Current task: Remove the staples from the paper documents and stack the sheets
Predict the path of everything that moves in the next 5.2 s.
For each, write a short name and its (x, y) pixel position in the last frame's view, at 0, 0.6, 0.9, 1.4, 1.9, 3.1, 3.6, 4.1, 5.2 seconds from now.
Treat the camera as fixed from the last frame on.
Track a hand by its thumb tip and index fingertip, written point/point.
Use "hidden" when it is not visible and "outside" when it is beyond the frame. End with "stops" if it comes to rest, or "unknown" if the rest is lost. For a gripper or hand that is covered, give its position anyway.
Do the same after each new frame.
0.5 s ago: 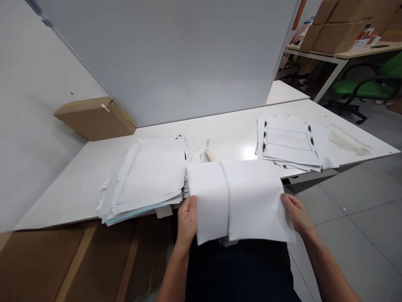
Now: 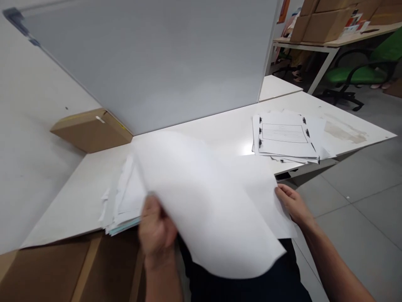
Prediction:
blank white paper sheets: (210, 206) (248, 203) (245, 204) (202, 145) (208, 142) (226, 162) (252, 163) (264, 207) (257, 194)
right hand: (275, 188)/(271, 186) (268, 198)/(264, 194) (271, 203)/(264, 198) (253, 153)/(248, 147) (239, 158)/(236, 150) (255, 149)/(258, 155) (277, 154)/(282, 160) (280, 195)/(275, 199) (273, 185)/(270, 189)

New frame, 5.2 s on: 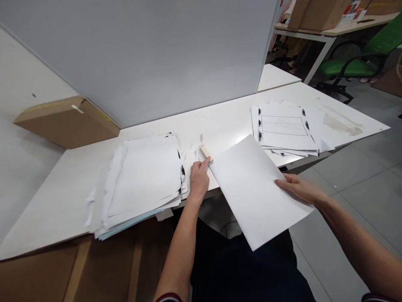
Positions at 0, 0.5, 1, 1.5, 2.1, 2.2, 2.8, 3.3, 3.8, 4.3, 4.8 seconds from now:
blank white paper sheets: (259, 190) (290, 120) (281, 130) stops
blank white paper sheets: (148, 174) (148, 174) (144, 175) (144, 179) (205, 188) (211, 187) (241, 205) (235, 205) (231, 202) (231, 196) (227, 180)
left hand: (202, 171)/(210, 157) (211, 176)/(215, 166) (177, 193)/(174, 185) (167, 188)/(167, 193) (239, 216)/(236, 217) (236, 219)/(234, 217) (202, 200)/(206, 197) (204, 201)/(209, 198) (208, 201)/(210, 197) (207, 203)/(208, 201) (199, 180)/(183, 163)
right hand: (276, 180)/(272, 184) (306, 128)/(310, 130) (292, 132)/(295, 126) (231, 181)/(228, 173) (229, 185)/(225, 183) (236, 187)/(232, 183) (265, 196)/(257, 196) (260, 189)/(254, 192) (256, 190)/(250, 191) (263, 187)/(263, 189) unknown

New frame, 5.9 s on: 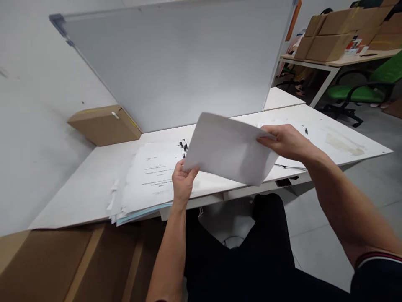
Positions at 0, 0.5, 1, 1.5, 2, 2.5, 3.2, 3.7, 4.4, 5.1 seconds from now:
blank white paper sheets: (230, 149) (232, 150) (234, 152) (259, 211) (256, 200) (256, 198) (284, 141) (280, 143) stops
paper sheets with printed text: (155, 175) (155, 175) (155, 175) (155, 175) (155, 175) (155, 175) (155, 175) (159, 174) (176, 175) (228, 192)
left hand: (199, 167)/(193, 158) (209, 163)/(209, 159) (213, 167)/(214, 163) (213, 171)/(213, 163) (211, 172)/(217, 162) (211, 173)/(217, 163) (219, 183)/(223, 174) (186, 194)/(182, 188) (184, 188)/(180, 197) (208, 212)/(206, 213)
right hand: (258, 141)/(254, 142) (247, 155)/(243, 152) (259, 162)/(257, 162) (274, 206)/(270, 205) (269, 194)/(267, 195) (271, 192)/(267, 190) (298, 140)/(302, 142) (277, 156)/(279, 149) (224, 190)/(219, 188) (247, 196)/(245, 195)

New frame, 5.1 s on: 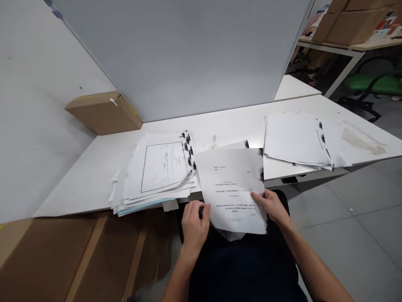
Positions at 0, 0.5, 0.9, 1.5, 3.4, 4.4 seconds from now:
paper sheets with printed text: (232, 189) (236, 186) (238, 119) (229, 145) (256, 182) (261, 196)
left hand: (210, 208)/(208, 209) (218, 193)/(216, 188) (207, 153)/(193, 148) (205, 153)/(201, 144) (214, 166)/(214, 167) (213, 167)/(217, 155)
right hand: (252, 193)/(249, 192) (260, 195)/(259, 196) (267, 148)/(264, 144) (253, 152)/(249, 146) (290, 191)/(287, 192) (283, 202)/(282, 202)

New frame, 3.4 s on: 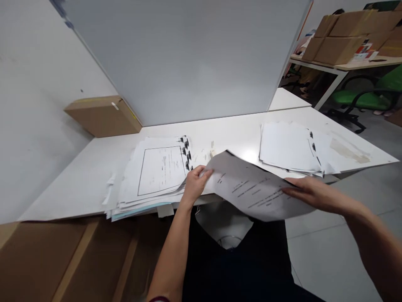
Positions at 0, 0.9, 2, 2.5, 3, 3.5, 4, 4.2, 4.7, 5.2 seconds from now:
paper sheets with printed text: (252, 186) (255, 197) hidden (287, 145) stops
paper sheets with printed black border: (161, 169) (161, 169) (161, 169) (164, 166) (186, 173) (225, 180) (236, 186) (238, 186) (233, 174) (230, 155)
left hand: (212, 170)/(212, 172) (211, 171)/(215, 159) (213, 184)/(215, 177) (173, 183)/(174, 179) (193, 192)/(193, 195) (203, 200)/(197, 190) (204, 184)/(199, 197) (206, 184)/(202, 197) (203, 177)/(203, 176) (203, 159)/(199, 156)
right hand: (284, 195)/(282, 196) (278, 206)/(277, 207) unknown

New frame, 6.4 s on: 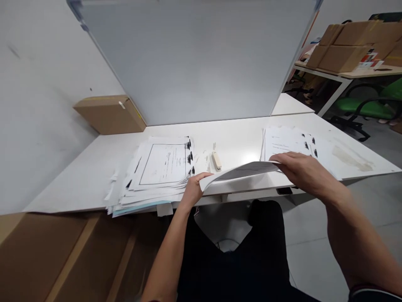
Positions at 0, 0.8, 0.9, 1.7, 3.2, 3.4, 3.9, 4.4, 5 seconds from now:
paper sheets with printed black border: (240, 171) (254, 216) (256, 214) (258, 206) (292, 147) (286, 149) stops
left hand: (213, 179)/(215, 178) (216, 174)/(217, 177) (214, 170)/(215, 171) (212, 172)/(218, 161) (218, 179)/(222, 171) (207, 188)/(209, 184) (184, 182)/(181, 178) stops
right hand: (277, 164)/(271, 166) (279, 211)/(270, 205) (281, 212)/(272, 205) (280, 206)/(272, 201) (312, 153)/(315, 156) (318, 153)/(322, 152) (273, 179)/(273, 173) (264, 189)/(263, 183) (263, 190)/(263, 185)

